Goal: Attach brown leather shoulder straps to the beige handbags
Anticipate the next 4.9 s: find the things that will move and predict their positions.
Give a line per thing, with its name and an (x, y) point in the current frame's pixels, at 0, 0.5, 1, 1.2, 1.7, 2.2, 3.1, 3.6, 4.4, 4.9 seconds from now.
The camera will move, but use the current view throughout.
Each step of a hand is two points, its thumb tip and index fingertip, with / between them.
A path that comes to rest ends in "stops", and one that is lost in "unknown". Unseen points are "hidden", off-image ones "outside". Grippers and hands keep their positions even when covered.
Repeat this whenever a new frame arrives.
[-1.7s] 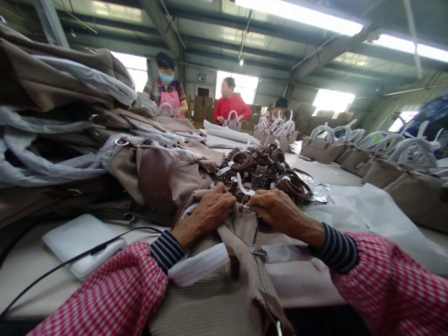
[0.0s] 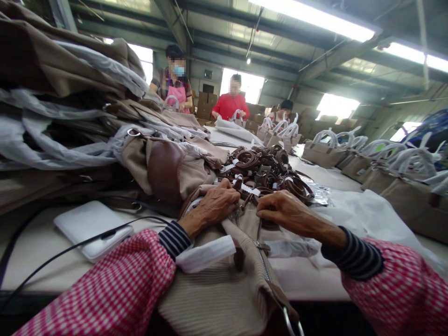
coiled brown leather strap: (260, 199) (259, 196) (265, 196) (266, 196) (258, 191) (265, 196) (270, 203) (270, 208) (271, 207) (270, 205)
left hand: (232, 203)/(232, 207) (233, 202)/(232, 206) (231, 200)/(231, 205) (233, 198)/(230, 203) (231, 196)/(230, 202) (231, 197)/(230, 202) (234, 196)/(229, 204) (231, 199)/(230, 203) (234, 201)/(233, 206) (235, 187)/(233, 191)
right hand: (259, 213)/(263, 220) (248, 212)/(253, 217) (243, 210)/(238, 206) (245, 211)/(244, 212) (244, 206)/(244, 210) (241, 205)/(243, 211) (237, 203)/(236, 205) (236, 205)/(234, 210) (239, 208)/(235, 211) (245, 193)/(244, 200)

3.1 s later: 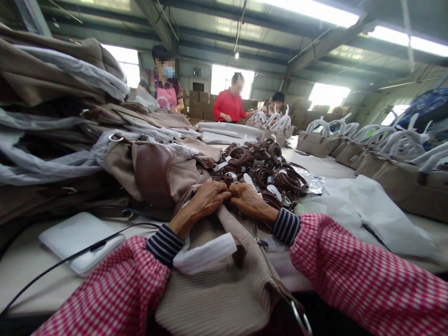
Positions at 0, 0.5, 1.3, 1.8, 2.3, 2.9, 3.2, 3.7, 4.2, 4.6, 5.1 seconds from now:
beige handbag with wrapped handles: (221, 271) (220, 271) (223, 267) (218, 265) (216, 261) (216, 259) (216, 259) (216, 260) stops
coiled brown leather strap: (265, 198) (265, 203) (266, 201) (263, 200) (260, 204) (260, 206) (261, 206) (262, 209) (261, 211) stops
left hand: (228, 194)/(224, 203) (225, 197)/(225, 201) (229, 198)/(229, 204) (227, 184)/(226, 189) (231, 191)/(230, 193) (227, 193)/(228, 190) (228, 191)/(226, 189) (229, 188)/(222, 185) (230, 190)/(221, 182) stops
right hand: (232, 200)/(231, 203) (231, 202)/(230, 207) (234, 205)/(230, 209) (237, 190)/(237, 197) (230, 188)/(231, 193) (232, 178)/(234, 185) (232, 180)/(231, 183) (230, 179)/(229, 178) (226, 185)/(223, 188) (225, 187)/(223, 190) (225, 190)/(226, 194)

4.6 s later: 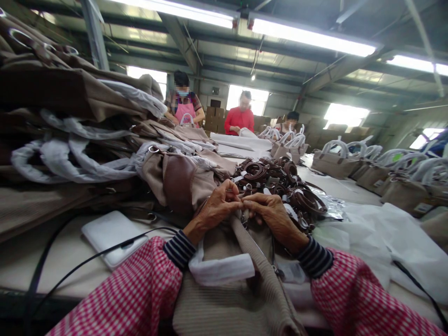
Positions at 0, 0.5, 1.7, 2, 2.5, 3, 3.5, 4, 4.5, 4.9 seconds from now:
beige handbag with wrapped handles: (232, 278) (232, 279) (233, 279) (232, 276) (232, 279) (238, 273) (230, 282) (231, 293) (224, 293) (218, 296)
coiled brown leather strap: (279, 231) (280, 232) (285, 225) (286, 225) (287, 227) (286, 237) (289, 220) (260, 234) (261, 246) (262, 244)
left hand: (247, 205)/(237, 194) (247, 206)/(236, 197) (247, 210)/(244, 206) (246, 211)/(245, 208) (245, 211)/(243, 205) (245, 209)/(247, 212) (249, 255)/(251, 254) (244, 234)/(241, 245) (236, 260)/(239, 266) (232, 269)/(243, 271)
right hand: (244, 202)/(240, 204) (244, 205)/(243, 208) (245, 208)/(249, 214) (246, 206)/(250, 212) (245, 208)/(249, 215) (289, 232)/(283, 222) (295, 207)/(283, 201) (263, 236)/(257, 235) (266, 240)/(259, 241) (264, 237)/(260, 233)

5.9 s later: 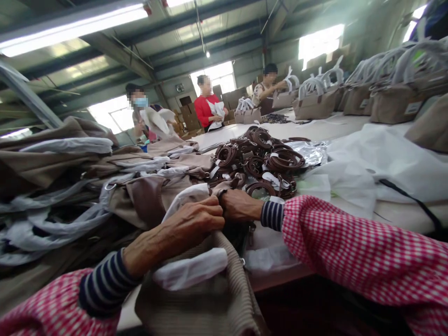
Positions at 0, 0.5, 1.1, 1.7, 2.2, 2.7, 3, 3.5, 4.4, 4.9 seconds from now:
coiled brown leather strap: (234, 219) (237, 225) (236, 223) hidden hidden (233, 236) hidden hidden hidden (227, 220)
left hand: (225, 225)/(218, 238) (222, 225)/(217, 239) (220, 223)/(221, 240) (215, 225)/(213, 241) stops
right hand: (220, 216)/(221, 211) (249, 219)/(230, 217) (236, 218)/(235, 223) (219, 224)/(222, 221) (236, 234)/(232, 239) (231, 232)/(228, 236) (229, 240)/(232, 241) (231, 231)/(227, 236) (233, 233)/(229, 235) (231, 232)/(222, 221)

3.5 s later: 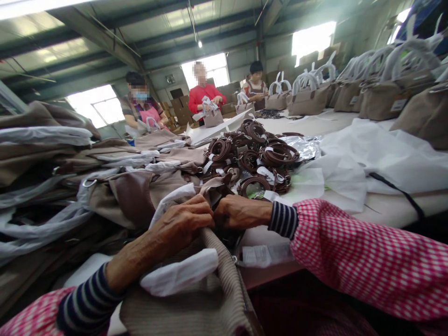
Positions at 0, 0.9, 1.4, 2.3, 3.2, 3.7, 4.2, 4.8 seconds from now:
beige handbag with wrapped handles: (189, 278) (193, 276) (192, 277) (220, 256) (227, 224) (240, 205) (158, 136) (158, 136)
beige handbag with wrapped handles: hidden hidden hidden hidden hidden (115, 160) (115, 160) (145, 165)
left hand: (208, 220)/(211, 236) (208, 220)/(211, 236) (208, 220)/(215, 234) (235, 220)/(242, 215) (164, 244)/(165, 245) (174, 259)/(190, 244) (83, 136)/(85, 134) (149, 187)/(146, 178)
right hand: (225, 226)/(220, 232) (227, 228)/(223, 231) (224, 227)/(216, 216) (249, 194)/(246, 194) unknown

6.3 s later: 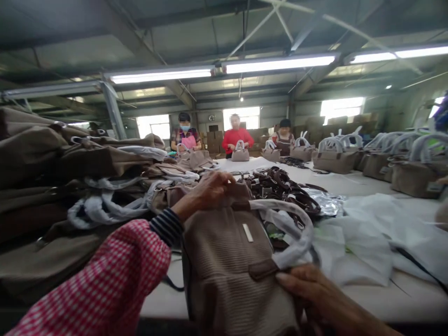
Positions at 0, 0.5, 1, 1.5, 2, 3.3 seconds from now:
beige handbag with wrapped handles: (234, 266) (251, 279) (231, 289) (244, 285) (239, 292) (237, 280)
left hand: (223, 193)/(233, 188) (251, 218)/(252, 215) (282, 217)/(276, 215) (256, 237)/(252, 237) (249, 226)/(247, 224) (266, 240)/(267, 237)
right hand: (274, 272)/(288, 307) (301, 262)/(306, 279) (236, 284)/(231, 283) (269, 244)/(265, 244) (266, 243)/(261, 243) (260, 248)/(253, 233)

